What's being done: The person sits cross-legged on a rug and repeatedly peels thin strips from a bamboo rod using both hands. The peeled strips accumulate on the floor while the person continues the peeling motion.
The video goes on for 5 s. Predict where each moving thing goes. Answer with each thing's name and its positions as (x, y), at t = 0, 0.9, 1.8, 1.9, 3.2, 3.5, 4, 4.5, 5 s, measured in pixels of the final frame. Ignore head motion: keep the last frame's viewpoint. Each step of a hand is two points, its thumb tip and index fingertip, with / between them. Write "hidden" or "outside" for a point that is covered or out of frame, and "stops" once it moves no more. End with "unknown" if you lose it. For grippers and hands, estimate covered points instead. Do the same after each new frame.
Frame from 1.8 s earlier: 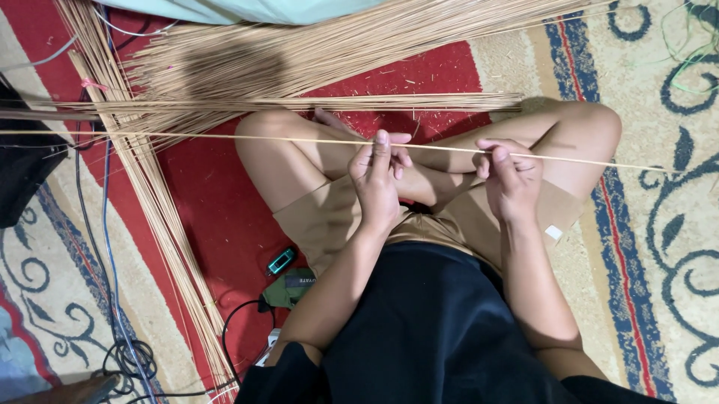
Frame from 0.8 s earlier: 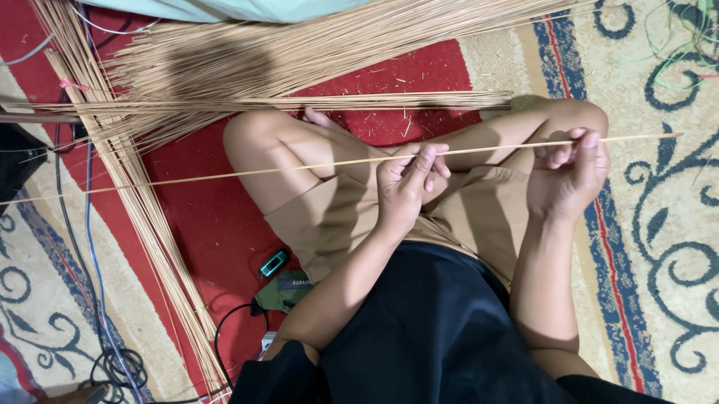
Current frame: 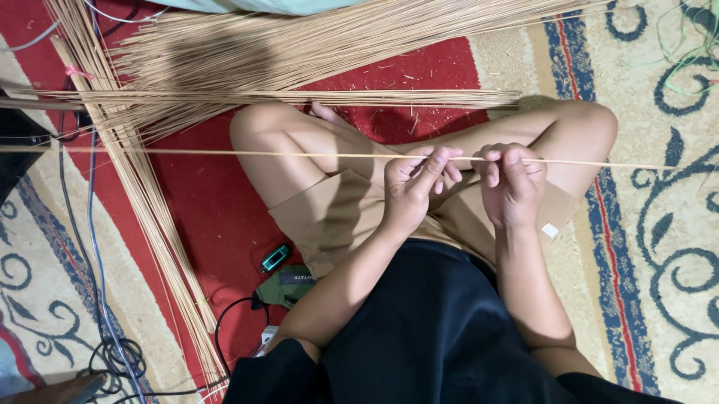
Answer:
thin bamboo rod: (331, 155) (333, 164) (337, 156) (336, 156) (315, 160) (314, 159) (311, 162) (312, 164) (317, 160)
left hand: (442, 151)/(461, 151) (433, 145)/(450, 145) (429, 145)/(446, 145) (428, 145)/(445, 145) (414, 144)/(431, 144) (414, 145)/(431, 145) (416, 151)/(434, 152) (412, 148)/(430, 150) (409, 145)/(425, 147)
right hand: (511, 152)/(494, 168) (567, 133)/(535, 133) (531, 162)/(515, 159) (533, 164)/(514, 158) (579, 146)/(565, 144) (593, 148)/(579, 148) (570, 152)/(566, 156) (564, 157)/(561, 145) (610, 139)/(559, 136)

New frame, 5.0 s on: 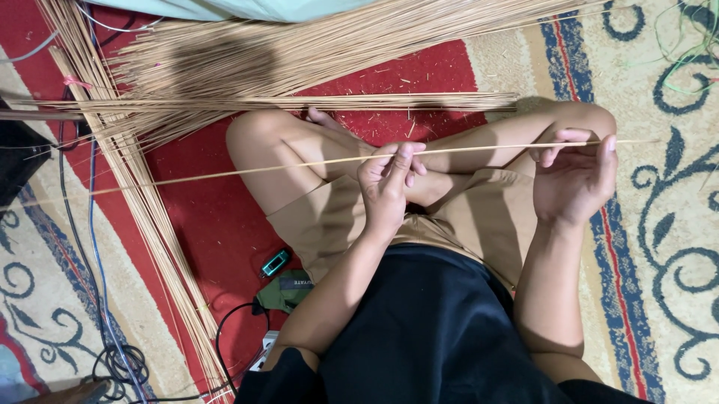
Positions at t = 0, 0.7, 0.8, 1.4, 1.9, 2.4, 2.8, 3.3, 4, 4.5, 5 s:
thin bamboo rod: (315, 164) (325, 157) (325, 157) (336, 162) (336, 160) (338, 162) (337, 163) (337, 162) (325, 157) (373, 155) (385, 138)
left hand: (407, 147)/(424, 148) (399, 143)/(416, 144) (398, 142)/(415, 144) (415, 149)/(431, 148) (411, 146)/(427, 147) (414, 148)/(429, 149) (418, 150)/(432, 151) (419, 151)/(434, 152) (407, 144)/(422, 146) (415, 148)/(432, 148) (364, 131)/(379, 133)
right hand: (612, 138)/(560, 135) (579, 142)/(562, 131) (578, 140)/(559, 135) (574, 155)/(571, 155) (565, 154)/(570, 141) (576, 153)/(566, 145) (573, 157)/(568, 155) (569, 157)/(566, 157) (559, 139)/(544, 141) (522, 146)/(511, 149) (642, 139)/(631, 133)

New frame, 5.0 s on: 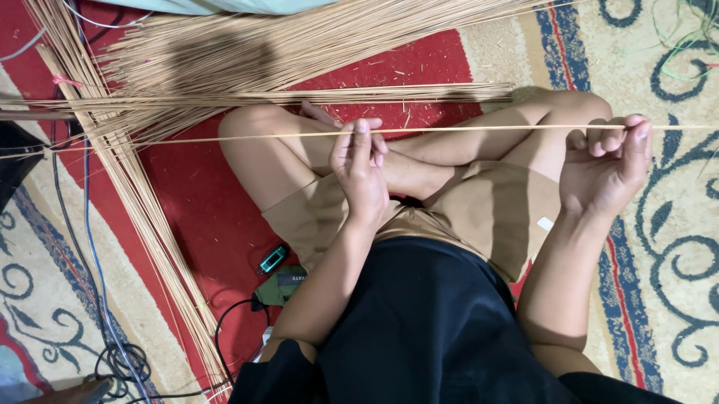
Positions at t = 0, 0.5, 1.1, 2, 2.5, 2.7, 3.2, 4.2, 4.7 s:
thin bamboo rod: (382, 131) (342, 142) (345, 147) (344, 149) (387, 124) (385, 138) (408, 116) (396, 132) (361, 124)
left hand: (360, 124)/(375, 126) (375, 132)/(391, 131) (373, 140)/(391, 143) (415, 143)/(431, 144) (351, 119)/(370, 121) (418, 130)/(433, 130) (347, 109)/(366, 113) (417, 123)/(435, 123) (400, 120)/(417, 122)
right hand: (643, 127)/(632, 121) (625, 118)/(612, 115) (632, 120)/(618, 125) (533, 138)/(516, 145) (675, 130)/(660, 124) (544, 129)/(527, 128) (661, 123)/(643, 118) (545, 130)/(525, 130) (581, 125)/(566, 128)

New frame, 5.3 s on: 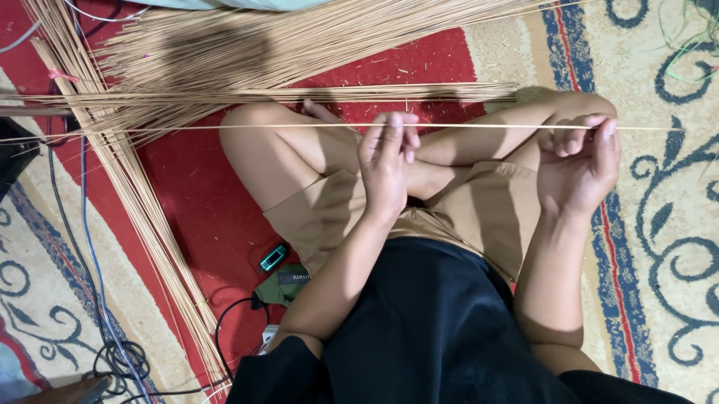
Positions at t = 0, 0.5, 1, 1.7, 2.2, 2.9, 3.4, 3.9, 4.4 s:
thin bamboo rod: (348, 125) (389, 129) (430, 125) (429, 130) (426, 137) (427, 134) (353, 119) (346, 133) (344, 119)
left hand: (396, 117)/(415, 116) (390, 123)/(410, 128) (368, 114)/(397, 137) (389, 121)/(406, 135) (430, 126)/(436, 133) (400, 116)/(411, 121) (418, 112)/(433, 114) (442, 121)/(454, 124) (422, 116)/(434, 115)
right hand: (615, 125)/(590, 121) (620, 118)/(594, 125) (679, 123)/(654, 120) (563, 123)/(539, 133) (535, 122)/(511, 126) (584, 140)/(560, 144) (551, 124)/(528, 121) (557, 122)/(533, 122) (547, 118)/(525, 118)

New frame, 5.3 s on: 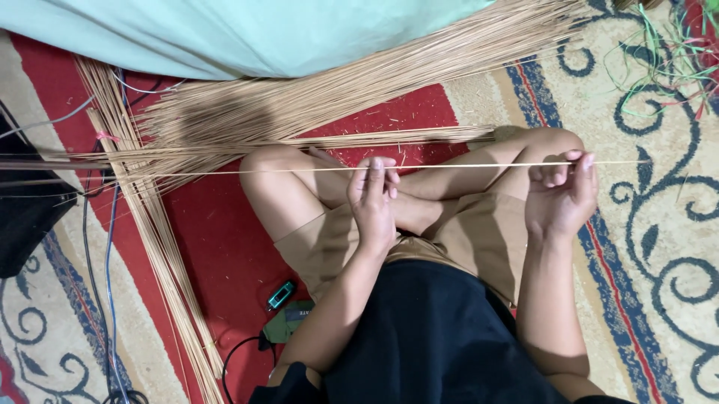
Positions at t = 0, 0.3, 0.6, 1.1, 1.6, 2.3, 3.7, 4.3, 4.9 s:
thin bamboo rod: (343, 168) (377, 171) (419, 166) (471, 175) (487, 168) (484, 173) (483, 173) (476, 174) (475, 179)
left hand: (376, 161)/(392, 160) (394, 163)/(409, 165) (376, 159)/(393, 159) (388, 165)/(417, 171) (343, 158)/(367, 165) (389, 163)/(412, 172) (413, 176)/(414, 198) (381, 166)/(403, 170) (418, 172)/(434, 176)
right hand: (594, 159)/(573, 155) (529, 163)/(510, 165) (560, 157)/(539, 155) (530, 167)/(511, 171) (605, 157)/(579, 164) (462, 168)/(443, 169) (488, 167)/(469, 169) (540, 171)/(518, 170) (501, 174)/(479, 176)

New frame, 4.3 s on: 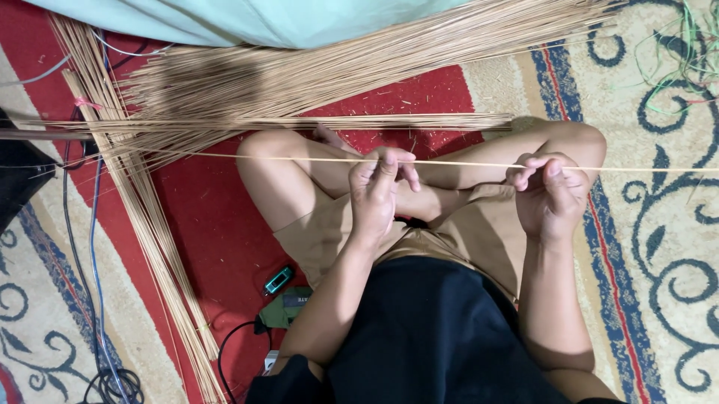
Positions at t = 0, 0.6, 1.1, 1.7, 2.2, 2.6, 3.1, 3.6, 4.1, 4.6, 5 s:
thin bamboo rod: (489, 165) (488, 171) (478, 153) (437, 162) (432, 157) (427, 154) (381, 154) (358, 153) (307, 154) (251, 159) (229, 181)
left hand: (390, 152)/(413, 157) (430, 161)/(446, 166) (391, 154)/(407, 158) (392, 153)/(412, 157) (383, 150)/(400, 152) (382, 142)/(402, 144) (407, 149)/(427, 153) (373, 146)/(391, 150) (393, 144)/(414, 149) (418, 149)/(433, 151) (401, 154)/(422, 153)
right hand: (554, 165)/(531, 163) (514, 167)/(490, 167) (582, 156)/(558, 159) (561, 166)/(536, 165) (545, 160)/(524, 159) (547, 159)/(527, 156) (541, 161)/(521, 157) (591, 154)/(567, 157) (583, 159)/(555, 157) (519, 156)/(497, 154) (542, 155)/(519, 154)

